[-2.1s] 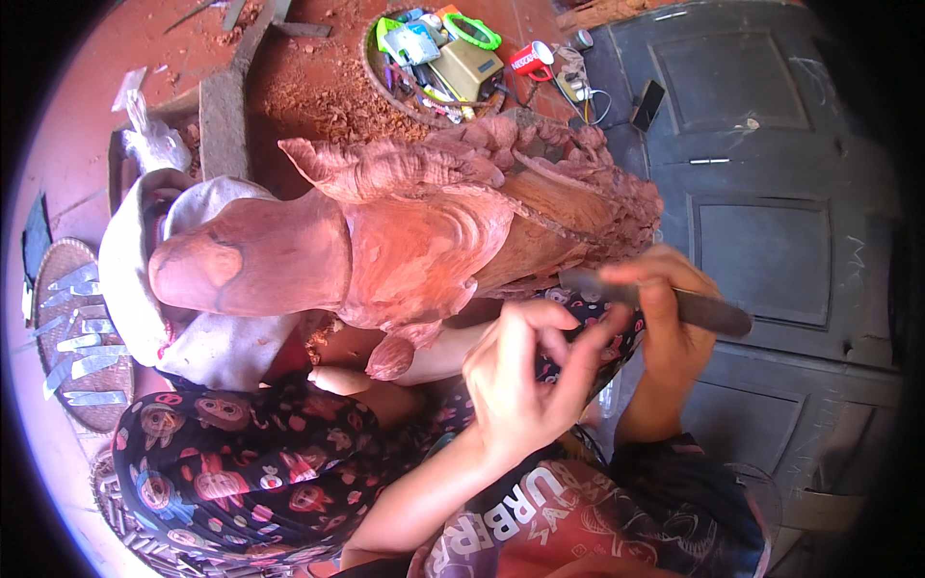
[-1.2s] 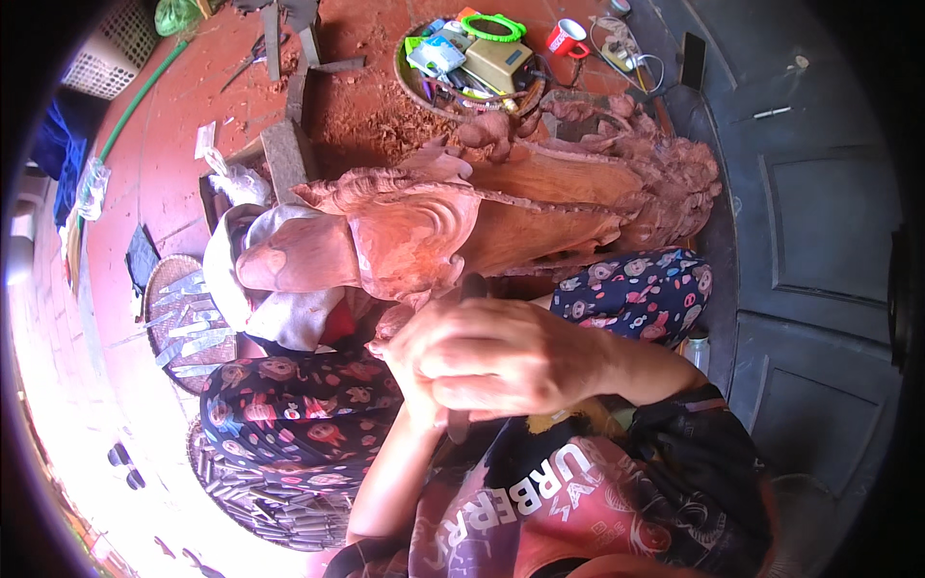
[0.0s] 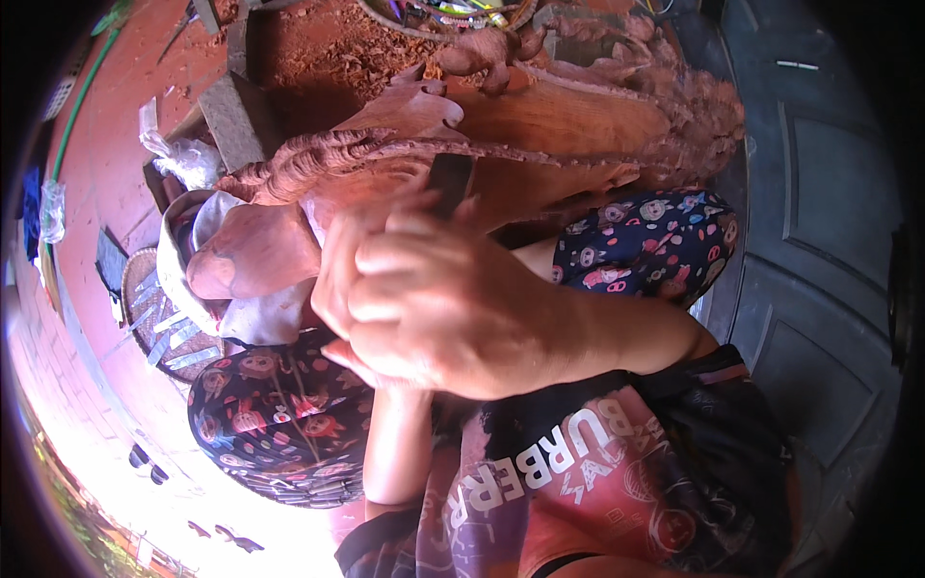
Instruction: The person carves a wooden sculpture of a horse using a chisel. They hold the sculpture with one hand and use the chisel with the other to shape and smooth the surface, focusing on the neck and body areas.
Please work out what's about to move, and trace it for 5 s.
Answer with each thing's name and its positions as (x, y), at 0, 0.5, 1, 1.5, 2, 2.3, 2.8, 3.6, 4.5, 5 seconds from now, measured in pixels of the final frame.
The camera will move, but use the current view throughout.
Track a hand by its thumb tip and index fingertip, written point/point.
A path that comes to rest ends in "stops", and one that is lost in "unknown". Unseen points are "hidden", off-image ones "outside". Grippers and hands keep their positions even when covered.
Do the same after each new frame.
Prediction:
flat steel scraper blade with rounded ends: (431, 257) (416, 269) (419, 265) (418, 266) (433, 275) (442, 260) (445, 288) (598, 24) (555, 174) (562, 187)
left hand: (463, 236)/(423, 207) (431, 255)/(415, 210) (448, 251)/(417, 226) (451, 237)/(418, 218) (469, 240)/(432, 234) (475, 228)/(438, 202) (466, 274)/(455, 231) (592, 178)/(596, 179) (485, 184)/(559, 116) (467, 176)/(538, 90)
right hand: (362, 370)/(382, 356) (346, 355)/(367, 344) (367, 380)/(374, 363) (372, 372)/(375, 357) (382, 390)/(436, 366) (374, 385)/(429, 365) (420, 427)/(438, 397) outside (527, 170)/(491, 151) (523, 168)/(502, 152)

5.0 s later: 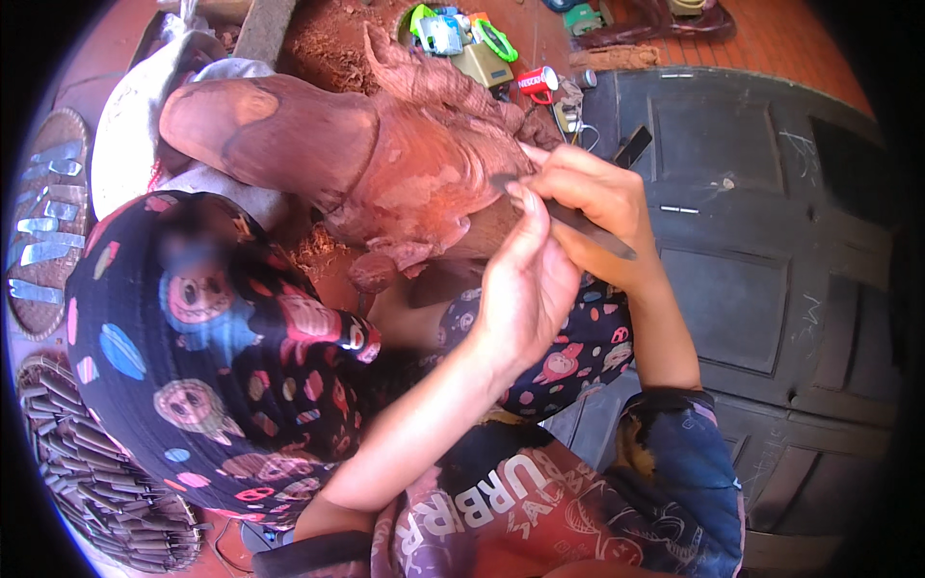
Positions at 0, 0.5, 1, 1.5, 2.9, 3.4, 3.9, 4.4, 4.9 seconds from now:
flat steel scraper blade with rounded ends: (564, 217) (570, 219) (569, 220) (561, 228) (566, 204) (571, 209) (568, 207) (557, 247) (547, 250)
left hand: (523, 182)/(565, 158) (522, 187)/(569, 162) (515, 187)/(565, 163) (506, 191)/(556, 168) (513, 191)/(553, 165) (520, 194)/(562, 165) (522, 193)/(558, 167) (529, 198)/(583, 187) (518, 200)/(569, 187)
right hand: (534, 200)/(529, 183) (537, 209)/(531, 189) (538, 217)/(528, 191) (535, 218)/(527, 194) (533, 202)/(525, 183) (542, 199)/(530, 185) (536, 204)/(527, 186) (548, 244)/(539, 206) (539, 258)/(529, 218)

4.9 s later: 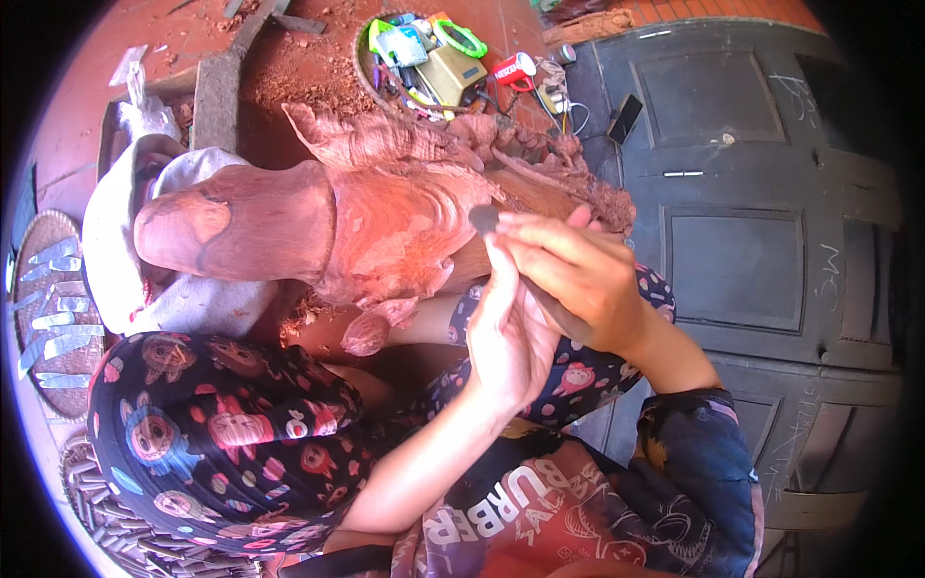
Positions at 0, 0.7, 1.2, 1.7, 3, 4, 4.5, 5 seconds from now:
flat steel scraper blade with rounded ends: (530, 276) (543, 259) (536, 266) (543, 256) (525, 259) (535, 246) (527, 258) (515, 266)
left hand: (488, 234)/(547, 200) (503, 217)/(557, 197) (502, 222)/(554, 205) (508, 216)/(565, 209) (488, 226)/(531, 213) (501, 222)/(561, 202) (492, 226)/(549, 212) (482, 222)/(537, 214)
right hand: (524, 285)/(506, 247) (527, 257)/(522, 219) (521, 261)/(517, 221) (534, 243)/(525, 219) (513, 255)/(513, 222) (524, 251)/(514, 219) (515, 254)/(510, 218) (509, 257)/(505, 221)

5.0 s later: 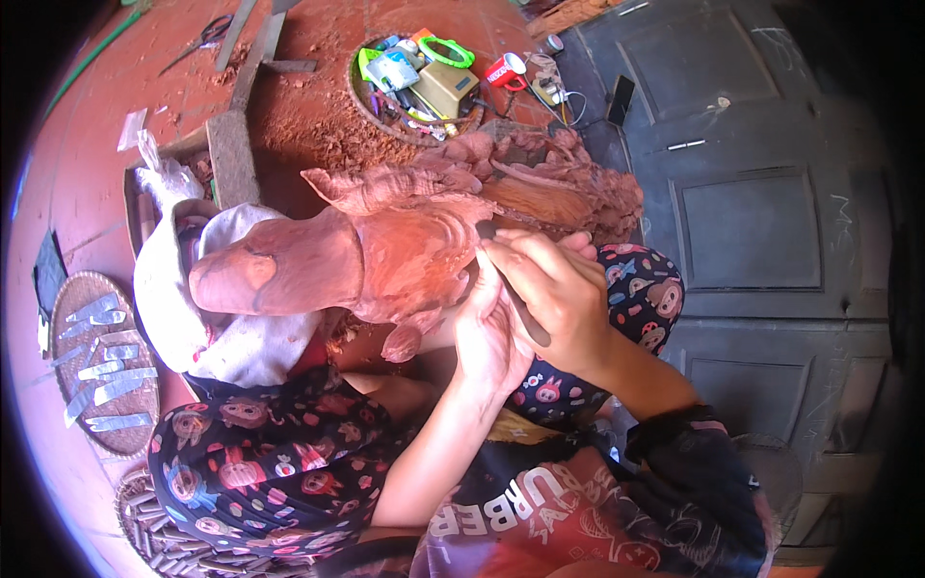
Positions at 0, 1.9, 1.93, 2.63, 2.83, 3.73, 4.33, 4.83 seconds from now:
flat steel scraper blade with rounded ends: (513, 285) (529, 295) (534, 295) (526, 282) (527, 262) (540, 276) (543, 252) (552, 239)
left hand: (473, 246)/(532, 225) (488, 263)/(540, 226) (491, 272)/(550, 234) (488, 264)/(547, 224) (488, 257)/(539, 207) (491, 258)/(545, 209) (490, 236)/(540, 189) (484, 228)/(551, 187)
right hand: (504, 277)/(492, 242) (521, 290)/(498, 262) (526, 299)/(501, 273) (518, 285)/(503, 257) (512, 274)/(491, 242) (528, 285)/(504, 253) (520, 263)/(503, 241) (523, 237)/(498, 228)

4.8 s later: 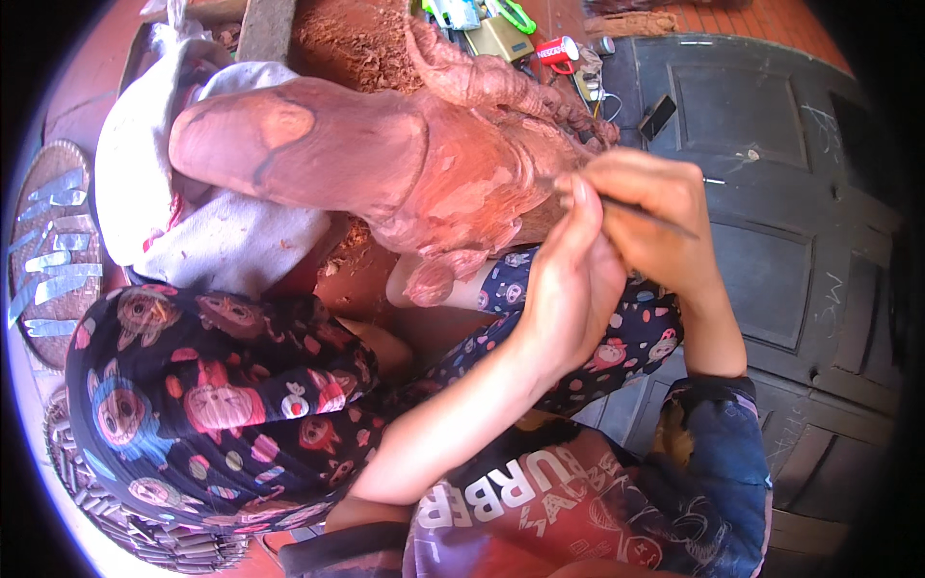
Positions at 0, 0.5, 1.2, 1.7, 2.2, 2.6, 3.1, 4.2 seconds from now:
flat steel scraper blade with rounded ends: (624, 208) (630, 201) (602, 212) (597, 211) (607, 200) (602, 232) (591, 241) (579, 260)
left hand: (570, 172)/(629, 160) (563, 173)/(622, 156) (548, 175)/(604, 143) (543, 186)/(598, 151) (553, 182)/(603, 151) (552, 204)/(600, 167) (551, 215)/(587, 177) (546, 218)/(585, 213)
right hand: (592, 197)/(572, 179) (592, 194)/(574, 177) (576, 200)/(570, 187) (579, 192)/(573, 184) (577, 193)/(572, 180) (575, 209)/(568, 198) (565, 213)/(570, 204) (565, 237)/(558, 201)

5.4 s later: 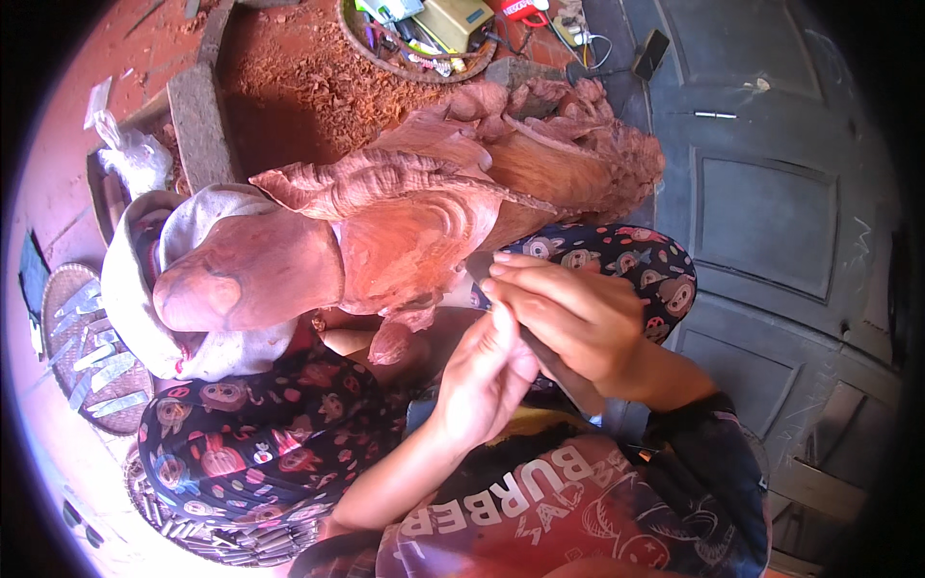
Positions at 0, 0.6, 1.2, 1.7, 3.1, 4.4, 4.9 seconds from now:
flat steel scraper blade with rounded ends: (533, 338) (494, 359) (487, 329) (485, 333) (485, 341) (538, 385) (617, 375)
left hand: (475, 314)/(534, 283) (458, 320)/(468, 284) (469, 303)/(472, 269) (471, 310)/(469, 279) (456, 313)/(469, 280) (495, 392)/(495, 379) (567, 383)/(547, 393)
right hand: (511, 324)/(499, 283) (471, 498)/(496, 437) (428, 454)/(473, 405) (426, 456)/(466, 416) (439, 457)/(478, 416) (590, 457)/(547, 406) (585, 374)/(552, 286)

